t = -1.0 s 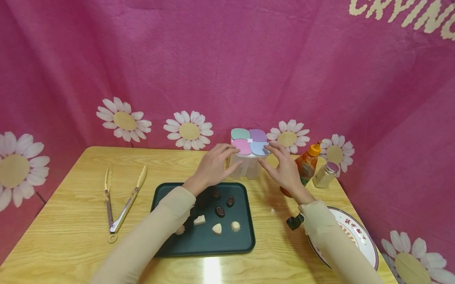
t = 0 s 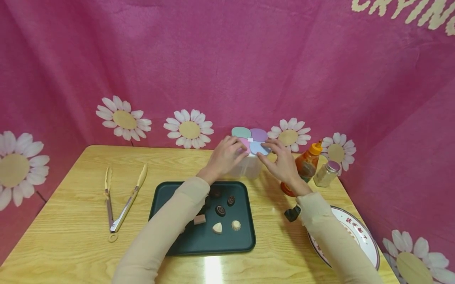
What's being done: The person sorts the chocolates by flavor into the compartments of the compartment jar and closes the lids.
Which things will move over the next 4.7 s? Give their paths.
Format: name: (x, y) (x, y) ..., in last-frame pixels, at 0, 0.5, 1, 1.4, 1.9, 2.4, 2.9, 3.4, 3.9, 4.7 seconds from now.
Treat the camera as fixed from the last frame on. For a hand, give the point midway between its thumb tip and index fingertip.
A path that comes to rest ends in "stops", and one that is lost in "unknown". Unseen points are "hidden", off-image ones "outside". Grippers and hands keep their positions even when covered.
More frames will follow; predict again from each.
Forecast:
left hand: (249, 153) (242, 150) (236, 146) (240, 153) (244, 153) (244, 153) (245, 152) (245, 149) (244, 145) (244, 134)
right hand: (261, 150) (258, 153) (254, 154) (256, 153) (253, 154) (253, 153) (252, 153) (253, 150) (257, 145) (258, 134)

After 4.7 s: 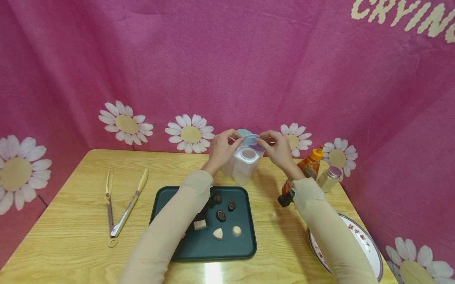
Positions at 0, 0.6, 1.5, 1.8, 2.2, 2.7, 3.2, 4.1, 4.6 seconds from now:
metal tongs with yellow tips: (122, 205) (122, 205) (122, 205) (122, 205) (122, 205) (123, 205) (123, 205) (119, 195) (125, 185)
left hand: (245, 139) (239, 140) (156, 175) (131, 188) (117, 200) (129, 210) (130, 210) (122, 198) (129, 188)

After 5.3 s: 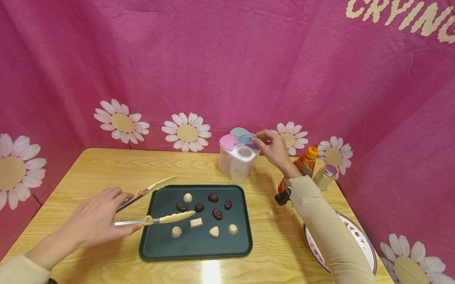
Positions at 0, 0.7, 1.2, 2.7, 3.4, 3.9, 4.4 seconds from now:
metal tongs with yellow tips: (139, 210) (135, 235) (135, 237) (173, 186) (205, 157) (216, 154) (208, 158)
round ridged white chocolate: (176, 232) (176, 232) (176, 232) (210, 180) (238, 149) (246, 148) (236, 173)
left hand: (144, 210) (140, 235) (137, 238) (172, 188) (202, 160) (212, 158) (205, 160)

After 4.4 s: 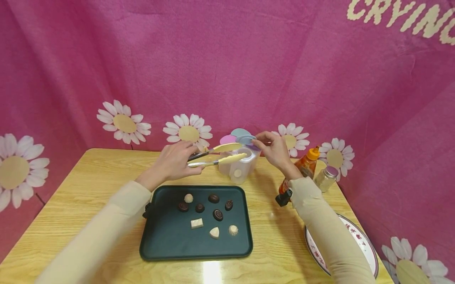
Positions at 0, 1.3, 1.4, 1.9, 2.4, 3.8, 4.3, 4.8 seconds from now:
metal tongs with yellow tips: (209, 159) (153, 223) (154, 224) (155, 227) (156, 227) (193, 164) (208, 156) (215, 153)
rectangular white chocolate: (196, 223) (196, 223) (196, 223) (196, 223) (196, 222) (226, 157) (239, 149) (245, 149)
left hand: (206, 161) (153, 223) (154, 225) (156, 227) (157, 227) (187, 168) (202, 159) (210, 155)

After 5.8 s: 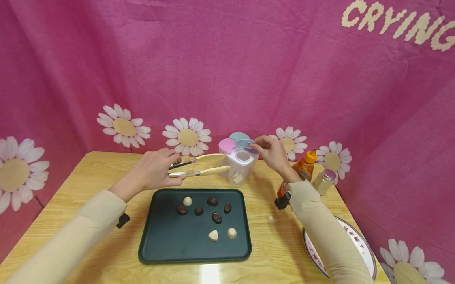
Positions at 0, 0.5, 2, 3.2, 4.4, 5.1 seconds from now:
metal tongs with yellow tips: (193, 166) (167, 190) (155, 196) (160, 180) (209, 156) (213, 156)
round white chocolate: (188, 201) (188, 201) (188, 199) (194, 179) (240, 152) hidden
left hand: (186, 169) (164, 190) (156, 197) (159, 183) (205, 159) (208, 159)

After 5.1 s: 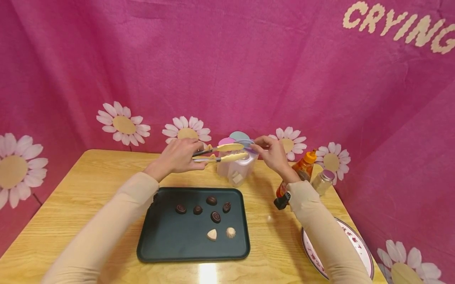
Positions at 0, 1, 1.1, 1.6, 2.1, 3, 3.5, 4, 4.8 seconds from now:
metal tongs with yellow tips: (213, 155) (190, 179) (187, 183) (174, 209) (173, 228) (175, 232) (175, 228) (180, 204) (195, 165)
triangular white chocolate: (212, 234) (212, 234) (212, 234) (212, 234) (212, 234) (212, 234) (213, 229) (220, 202) (230, 158)
left hand: (208, 158) (185, 180) (183, 185) (171, 209) (170, 227) (173, 231) (174, 227) (177, 206) (191, 170)

